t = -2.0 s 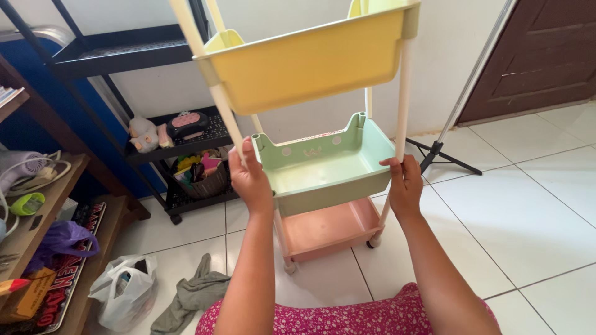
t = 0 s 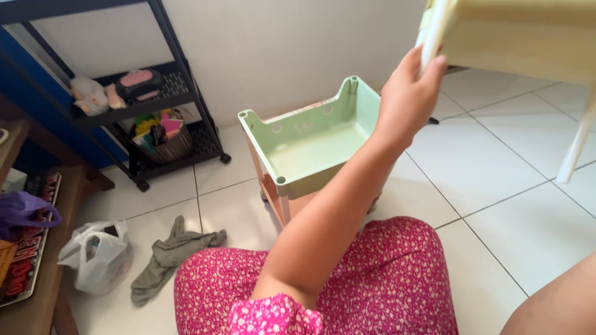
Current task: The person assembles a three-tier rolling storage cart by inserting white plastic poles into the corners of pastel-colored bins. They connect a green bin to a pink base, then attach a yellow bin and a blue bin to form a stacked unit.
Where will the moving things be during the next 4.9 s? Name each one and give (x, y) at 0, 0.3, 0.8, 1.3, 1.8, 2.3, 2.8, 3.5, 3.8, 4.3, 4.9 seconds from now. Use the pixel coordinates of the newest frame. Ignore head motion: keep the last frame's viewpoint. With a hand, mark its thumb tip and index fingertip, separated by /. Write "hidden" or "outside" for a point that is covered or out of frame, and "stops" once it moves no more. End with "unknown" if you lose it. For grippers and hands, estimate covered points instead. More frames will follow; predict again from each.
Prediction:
yellow and blue bin section with white poles: (521, 33) (562, 53) (518, 89) (429, 113) (398, 132) (449, 145) (467, 152) stops
green and pink wheeled cart section: (312, 167) (312, 167) (312, 167) (312, 167) (312, 167) (312, 167) (312, 167) (291, 142) (281, 134) (280, 135) (290, 141)
left hand: (444, 55)/(435, 40) (521, 38)/(499, 25) (434, 131)/(428, 129) (373, 161)/(366, 159) (358, 181)/(349, 175) (381, 178)/(377, 165) (342, 148)/(346, 139) (315, 135)/(314, 125) (344, 133)/(346, 121) (344, 135)/(347, 124) (334, 145)/(341, 133)
right hand: outside/(580, 154) (586, 170)/(573, 177) (594, 197)/(580, 202) (505, 179)/(494, 189) (470, 182)/(462, 191) (502, 212)/(489, 219) (506, 206)/(529, 205) (349, 148)/(350, 145) (346, 147)/(347, 140) (346, 145)/(341, 152) (353, 145)/(347, 152)

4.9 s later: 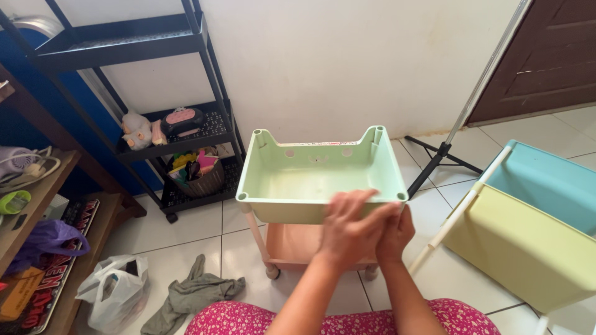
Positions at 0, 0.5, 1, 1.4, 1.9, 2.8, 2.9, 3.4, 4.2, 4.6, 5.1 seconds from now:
left hand: (375, 215)/(385, 202) (255, 210)/(248, 202) (251, 215)/(254, 215) (248, 215)/(253, 223) (255, 217)/(254, 215) (286, 226)/(254, 219) (287, 229)/(250, 216) (288, 229)/(251, 214) (285, 224)/(258, 219) (285, 221)/(256, 220) (280, 224)/(261, 220)
right hand: (396, 209)/(387, 214) (400, 206)/(393, 215) (400, 208)/(392, 213) (398, 209)/(391, 214) (388, 215)/(394, 212) (367, 220)/(381, 218) (366, 220)/(383, 220) (368, 217)/(382, 220) (366, 220)/(381, 227) (363, 221)/(377, 228) (363, 223)/(376, 235)

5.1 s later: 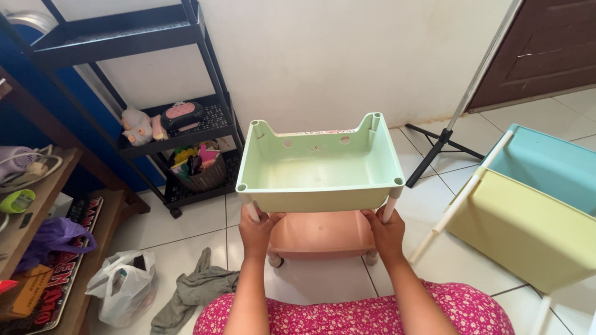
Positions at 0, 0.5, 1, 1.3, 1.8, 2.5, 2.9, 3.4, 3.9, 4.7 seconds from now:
green and pink wheeled cart section: (319, 191) (320, 183) (312, 174) (310, 180) (313, 189) (316, 219) stops
left hand: (283, 212)/(264, 209) (275, 232)/(266, 229) (273, 227)/(255, 216) (264, 226)/(248, 212) (260, 217)/(246, 205) (263, 226)/(254, 219) (263, 226)/(253, 219) (263, 213)/(256, 214) (259, 203)/(267, 208) (261, 204)/(265, 210)
right hand: (365, 209)/(378, 221) (368, 229)/(377, 224) (369, 210)/(374, 204) (371, 206)/(372, 200) (374, 200)/(369, 199) (370, 209)/(372, 213) stops

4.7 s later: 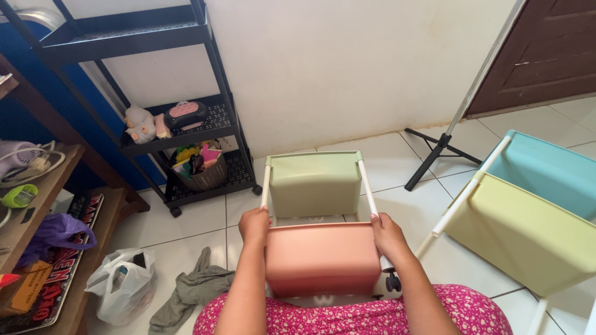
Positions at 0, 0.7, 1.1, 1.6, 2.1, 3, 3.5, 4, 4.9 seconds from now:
left hand: (265, 208)/(269, 213) (278, 208)/(272, 216) (277, 209)/(270, 217) (275, 207)/(273, 215) stops
right hand: (373, 214)/(374, 219) (283, 226)/(285, 231) (283, 229)/(286, 233) (281, 232)/(284, 233) (282, 232)/(285, 234) (280, 232)/(283, 233) (280, 233)/(284, 234) (287, 227)/(286, 214) (383, 210)/(382, 216)

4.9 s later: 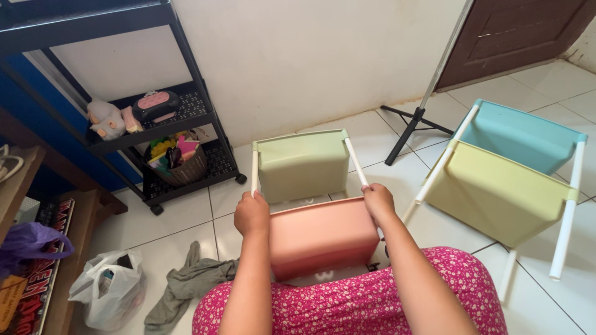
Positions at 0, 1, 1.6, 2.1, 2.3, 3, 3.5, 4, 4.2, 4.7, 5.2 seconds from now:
green and pink wheeled cart section: (312, 205) (311, 206) (311, 205) (311, 205) (311, 205) (311, 205) (308, 202) (307, 207) (307, 205) (306, 204) (296, 195)
left hand: (256, 192)/(253, 200) (255, 193)/(251, 204) (255, 192)/(252, 202) (254, 193)/(251, 204) (254, 193)/(250, 203) (254, 192)/(252, 202) (315, 180)/(315, 179) (363, 183)/(355, 188) (364, 182)/(356, 185) (360, 171)/(357, 180) (354, 163)/(345, 172)
right hand: (365, 186)/(364, 192) (364, 186)/(357, 190) (363, 182)/(360, 188) (360, 189)/(368, 191) (360, 190)/(367, 195) (360, 184)/(362, 193) (360, 185)/(364, 186) (357, 190)/(362, 183) (358, 191)/(363, 179) (361, 178)/(360, 175) (374, 179)/(365, 164)

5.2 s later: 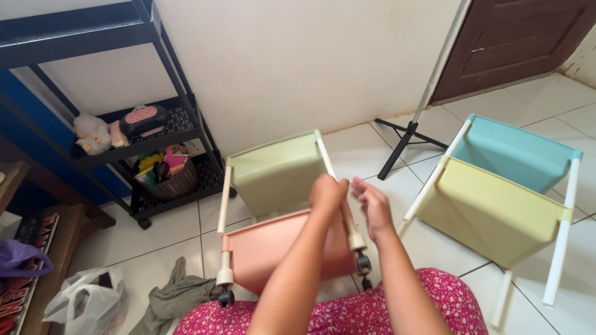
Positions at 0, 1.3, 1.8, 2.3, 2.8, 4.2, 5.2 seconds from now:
left hand: (343, 180)/(335, 188) (238, 189)/(234, 192) (310, 181)/(306, 190) (311, 180)/(307, 191) (310, 181)/(306, 191) (313, 181)/(308, 199) (313, 182)/(309, 199)
right hand: (363, 197)/(355, 181) (327, 181)/(328, 185) (324, 182)/(326, 188) (324, 179)/(328, 183) (323, 179)/(327, 185) (324, 179)/(320, 188) (325, 180)/(322, 188)

